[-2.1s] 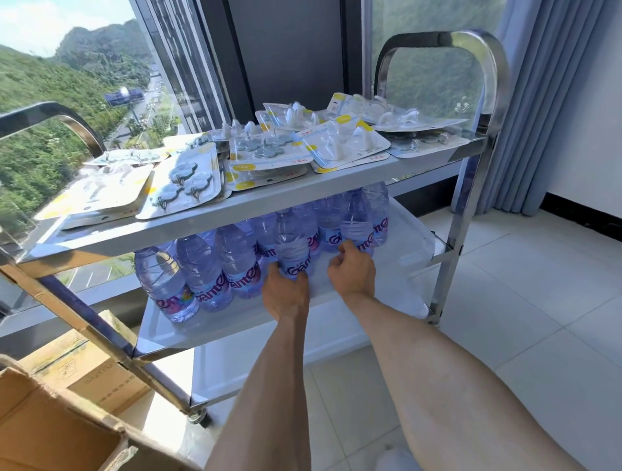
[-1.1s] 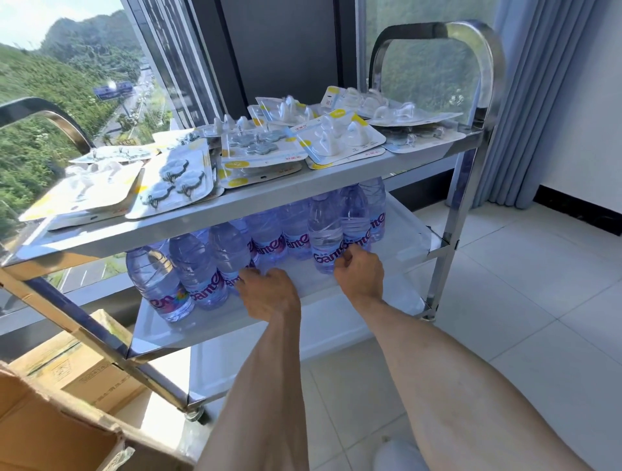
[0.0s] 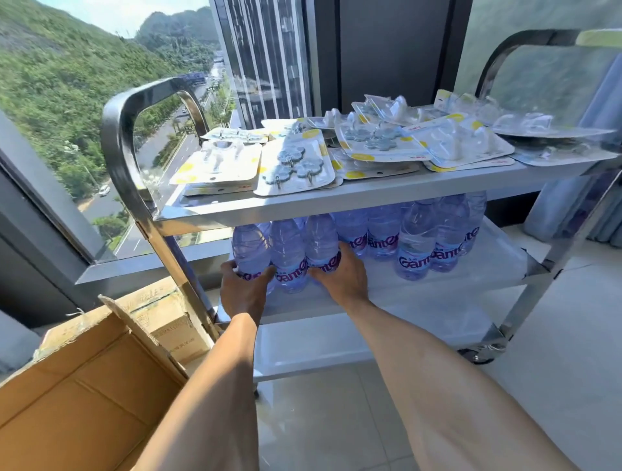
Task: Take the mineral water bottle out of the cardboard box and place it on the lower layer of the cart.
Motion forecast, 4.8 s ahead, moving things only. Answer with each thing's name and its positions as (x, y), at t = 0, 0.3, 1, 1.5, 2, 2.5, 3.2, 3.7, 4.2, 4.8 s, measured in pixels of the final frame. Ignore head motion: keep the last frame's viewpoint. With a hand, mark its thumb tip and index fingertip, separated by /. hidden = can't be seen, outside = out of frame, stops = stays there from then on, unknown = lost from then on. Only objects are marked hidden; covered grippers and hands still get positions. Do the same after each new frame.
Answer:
clear Ganten water bottle: (322, 245) (351, 239) (372, 237) (378, 236) (388, 244) stops
clear Ganten water bottle: (289, 254) (289, 254) (289, 254) (289, 254) (292, 245) (301, 244) (337, 243) (345, 241) (346, 242) (349, 247)
left hand: (275, 263)/(242, 262) (274, 262)/(243, 262) (266, 274)/(236, 277) (278, 282)/(249, 281) (307, 274)/(283, 272) (323, 262)/(287, 266) (350, 268)/(325, 254) (353, 263)/(331, 256) (354, 263)/(328, 250) (342, 266)/(335, 247)
right hand: (308, 266)/(325, 246) (341, 267)/(361, 244) (353, 270)/(365, 265) (359, 279)/(359, 276) (357, 295)/(353, 288) (354, 299)/(353, 290) (351, 286)/(350, 282) (352, 280)/(352, 276) (375, 294)/(375, 296) (380, 274)/(387, 280)

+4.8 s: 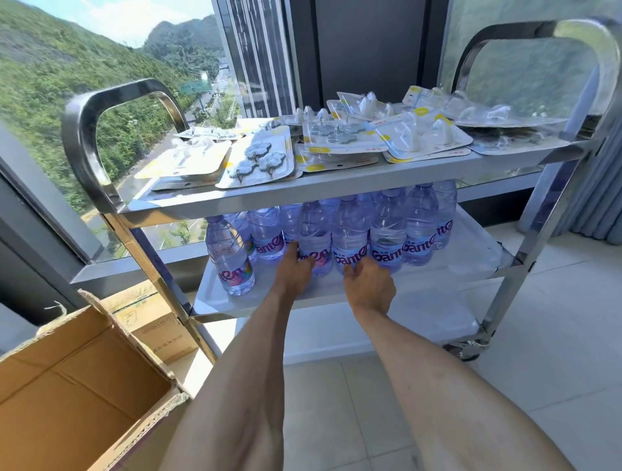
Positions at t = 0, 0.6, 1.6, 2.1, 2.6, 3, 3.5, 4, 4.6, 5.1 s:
clear Ganten water bottle: (229, 256) (227, 252) (293, 244) stops
clear Ganten water bottle: (240, 231) (240, 231) (237, 235) (235, 234) (248, 244) (252, 244) stops
left hand: (312, 260)/(307, 241) (246, 267)/(213, 264) (257, 256)/(231, 250) (258, 239)/(228, 239) (265, 259)/(247, 247) (274, 260)/(258, 246) (278, 262)/(254, 247) (278, 257)/(250, 249) (276, 264)/(247, 249) (283, 269)/(249, 253)
right hand: (349, 267)/(356, 273) (407, 256)/(442, 237) (412, 256)/(437, 239) (409, 262)/(440, 240) (406, 265)/(439, 241) (402, 257)/(433, 235) (412, 258)/(442, 233) (414, 254)/(439, 238) (420, 256)/(442, 245) (422, 256)/(446, 243)

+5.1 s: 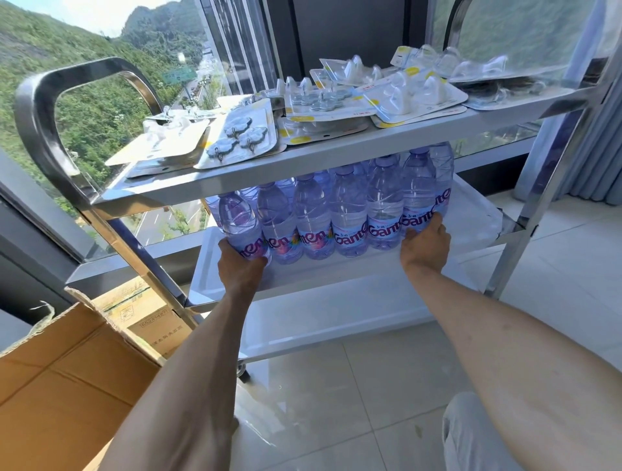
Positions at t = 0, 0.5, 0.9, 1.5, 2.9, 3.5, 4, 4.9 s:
clear Ganten water bottle: (242, 228) (250, 236) (259, 252) hidden (240, 233) stops
left hand: (271, 253)/(236, 239) (230, 201)/(215, 182) (264, 188)/(263, 180) (278, 204)/(256, 178) (321, 206)/(310, 167) (332, 236)/(333, 225) (251, 280)/(251, 284) (187, 295)/(187, 293)
right hand: (414, 229)/(438, 214) (412, 229)/(437, 216) (419, 239)/(439, 227) (331, 265)/(330, 252) (404, 240)/(414, 233) (420, 233)/(433, 224) (353, 249)/(350, 249) (242, 275)/(238, 272)

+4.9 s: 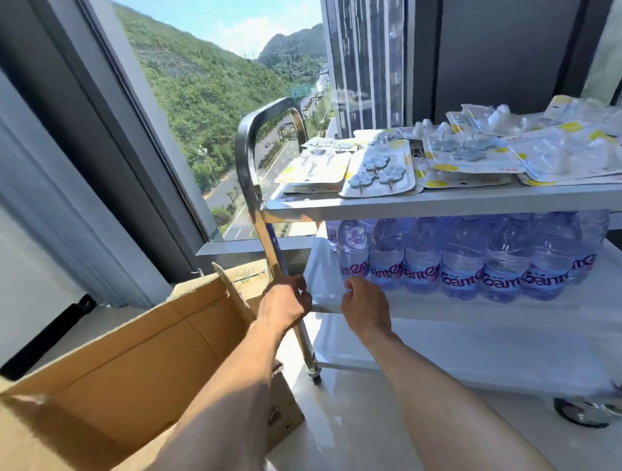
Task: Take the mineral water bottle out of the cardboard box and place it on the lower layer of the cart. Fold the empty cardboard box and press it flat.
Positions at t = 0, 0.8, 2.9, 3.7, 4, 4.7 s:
large cardboard box: (136, 379) (144, 402) (122, 386) (127, 373) stops
left hand: (304, 295)/(303, 293) (219, 429)/(203, 406) outside (223, 332)/(222, 332) (352, 368)/(352, 373) outside/(616, 464)
right hand: (351, 289)/(347, 286) (259, 372)/(267, 354) (77, 371)/(92, 366) (268, 324)/(275, 316) (415, 358)/(419, 349) outside

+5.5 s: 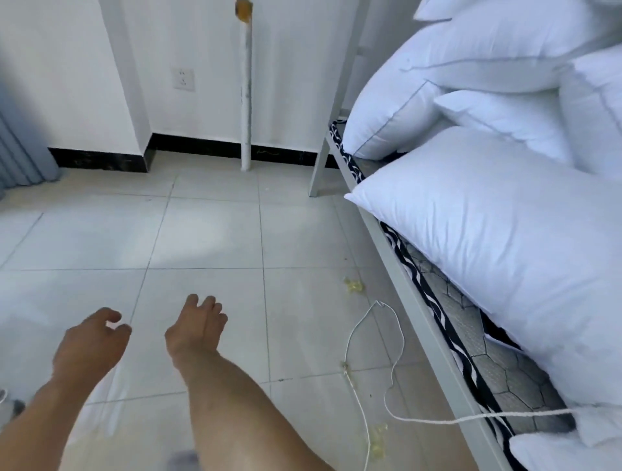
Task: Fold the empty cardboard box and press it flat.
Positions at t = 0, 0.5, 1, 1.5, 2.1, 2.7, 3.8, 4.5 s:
left hand: (122, 329)/(119, 322) outside unknown
right hand: (182, 331)/(193, 308) (27, 395)/(44, 361) unknown

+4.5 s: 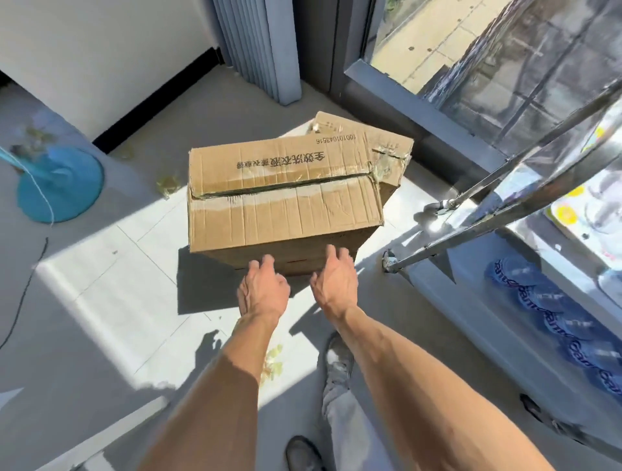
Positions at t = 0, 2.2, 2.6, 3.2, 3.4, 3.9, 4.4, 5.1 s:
black-handled scissors: (389, 152) hidden hidden (305, 128) (278, 97) (222, 129) (210, 183) (221, 198)
left hand: (273, 273)/(269, 261) (302, 139)/(301, 141) (301, 145)/(301, 149) (281, 120)/(281, 120) (254, 98)/(252, 99) (203, 95)/(223, 129) (183, 194)/(190, 199) (222, 212)/(218, 206)

